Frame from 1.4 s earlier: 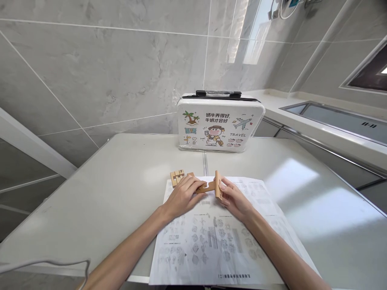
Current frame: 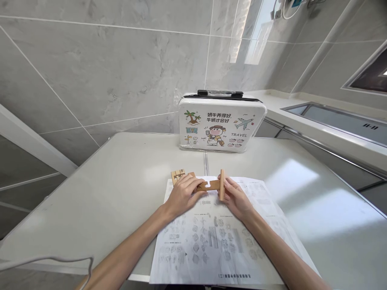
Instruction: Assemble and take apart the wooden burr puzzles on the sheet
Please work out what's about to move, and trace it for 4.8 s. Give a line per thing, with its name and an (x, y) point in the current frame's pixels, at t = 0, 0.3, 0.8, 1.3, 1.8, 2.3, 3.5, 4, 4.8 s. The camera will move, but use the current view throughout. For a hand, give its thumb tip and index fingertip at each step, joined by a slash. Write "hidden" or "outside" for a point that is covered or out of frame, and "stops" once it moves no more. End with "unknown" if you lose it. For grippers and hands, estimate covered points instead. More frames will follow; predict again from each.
flat wooden piece with closed slot: (222, 185) (234, 180) (214, 191) (218, 186) (214, 189) (214, 190) (214, 191) (210, 189) (204, 184)
flat notched wooden piece: (209, 185) (207, 184) (207, 180) (199, 185) (198, 189) (204, 191) (205, 193) (203, 192) (198, 186)
flat notched wooden piece: (192, 175) (192, 175) (192, 175) hidden hidden hidden (198, 197) (197, 196) (192, 191)
left hand: (208, 193)/(207, 183) (206, 192)/(205, 183) (204, 183)/(204, 193) (205, 192)/(204, 186) (206, 195)/(202, 184) (211, 204)/(208, 190) (209, 203)/(206, 194) (210, 203)/(206, 191) (205, 196)/(205, 187)
right hand: (222, 181)/(218, 181) (232, 175)/(227, 179) (218, 186)/(212, 188) (218, 179)/(221, 191) (214, 183)/(218, 193) (214, 183)/(215, 191) (214, 184)/(215, 183) (212, 186)/(213, 185) (212, 190)/(209, 185)

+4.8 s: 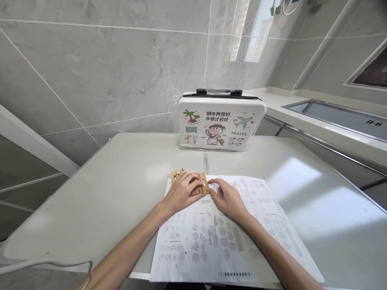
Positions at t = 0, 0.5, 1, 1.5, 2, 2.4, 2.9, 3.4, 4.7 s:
flat notched wooden piece: (198, 185) (195, 184) (200, 178) stops
flat notched wooden piece: (192, 190) (192, 186) (193, 181) stops
left hand: (205, 195)/(205, 186) (201, 192)/(203, 186) (191, 175)/(189, 173) (165, 158)/(161, 159) (166, 159)/(164, 160) (167, 161)/(166, 162) (173, 165)/(172, 164) (184, 176)/(187, 169) (186, 180)/(185, 171)

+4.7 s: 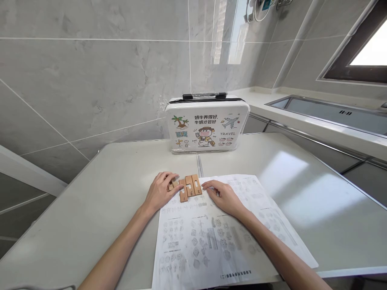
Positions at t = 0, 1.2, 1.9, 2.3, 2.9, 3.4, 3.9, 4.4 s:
small light wooden burr puzzle pieces: (172, 184) (172, 182) (172, 181) (198, 190) (219, 189) (216, 184) (217, 180) (223, 183)
left hand: (182, 186)/(180, 177) (182, 185)/(177, 173) (183, 185)/(176, 172) (210, 199)/(205, 178) (233, 196)/(230, 173) (219, 196)/(213, 174) (214, 191)/(203, 171) (210, 186)/(213, 179)
right hand: (210, 189)/(204, 191) (210, 190)/(204, 191) (210, 190)/(204, 192) (209, 184)/(205, 187) (214, 180)/(214, 186) (214, 180)/(206, 181) (221, 173)/(213, 176) (224, 171)/(217, 176)

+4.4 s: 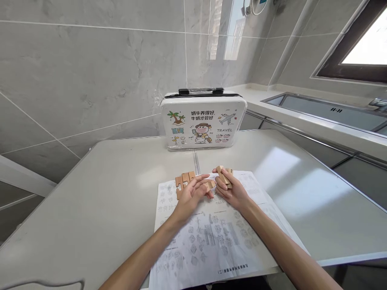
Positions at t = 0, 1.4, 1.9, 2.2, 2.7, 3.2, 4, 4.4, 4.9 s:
small light wooden burr puzzle pieces: (220, 180) (218, 181) (218, 181) (219, 182) (216, 187) (207, 194) (199, 183) (204, 182) (204, 182)
left hand: (207, 184)/(210, 177) (196, 176)/(208, 180) (193, 174)/(209, 180) (193, 175)/(207, 183) (206, 183)/(205, 181) (214, 192)/(212, 190) (192, 175)/(204, 179) (200, 179)/(206, 188) (201, 177)/(209, 177)
right hand: (221, 168)/(214, 173) (220, 170)/(213, 181) (219, 173)/(211, 181) (220, 171)/(210, 176) (220, 170)/(209, 189) (212, 178)/(213, 206) (208, 183)/(208, 189) (204, 187)/(213, 186) (207, 182)/(211, 184)

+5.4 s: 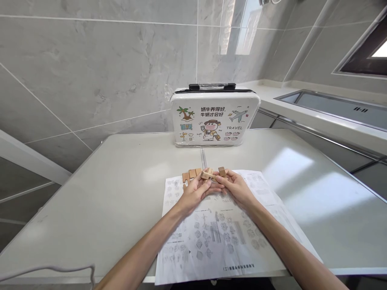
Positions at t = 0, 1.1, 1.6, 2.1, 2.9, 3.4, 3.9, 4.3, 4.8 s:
left hand: (215, 181)/(216, 171) (211, 176)/(212, 176) (208, 174)/(209, 178) (209, 177)/(209, 174) (206, 175)/(210, 171) (205, 176)/(207, 172) (216, 190)/(208, 170) (219, 190)/(209, 172) (219, 191)/(210, 173)
right hand: (217, 177)/(217, 177) (214, 179)/(220, 184) (227, 167)/(220, 177) (218, 175)/(222, 184) (215, 178)/(219, 191) (215, 178)/(214, 177) (217, 178)/(216, 177) (216, 181)/(216, 177) (216, 181)/(216, 178)

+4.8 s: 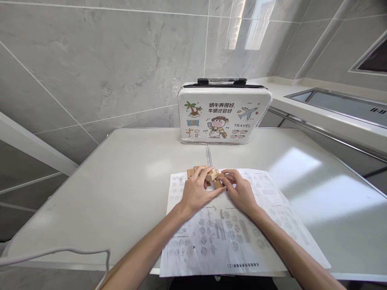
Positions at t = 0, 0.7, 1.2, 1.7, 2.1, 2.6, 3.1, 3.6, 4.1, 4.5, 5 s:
flat wooden piece with closed slot: (204, 168) (204, 168) (204, 168) (204, 168) (204, 168) (204, 168) (204, 168) (206, 173) (207, 177) stops
small light wooden burr puzzle pieces: (213, 177) (215, 179) (215, 180) (215, 179) (215, 180) (217, 178) (220, 180) (224, 169) (242, 162) (244, 165) (244, 166)
left hand: (224, 188)/(216, 170) (212, 174)/(216, 169) (216, 177)/(218, 169) (221, 187)/(217, 168) (224, 188)/(216, 169) (225, 187)/(219, 169) (226, 191)/(223, 169) (219, 184)/(214, 162) (214, 183)/(207, 166) stops
right hand: (222, 178)/(222, 175) (220, 180)/(221, 176) (219, 180)/(221, 177) (220, 179)/(220, 176) (225, 174)/(222, 174) (223, 173)/(219, 178) (225, 171)/(230, 184) (232, 166)/(231, 173) (246, 161)/(250, 166) (245, 163)/(250, 166) (250, 163)/(254, 164)

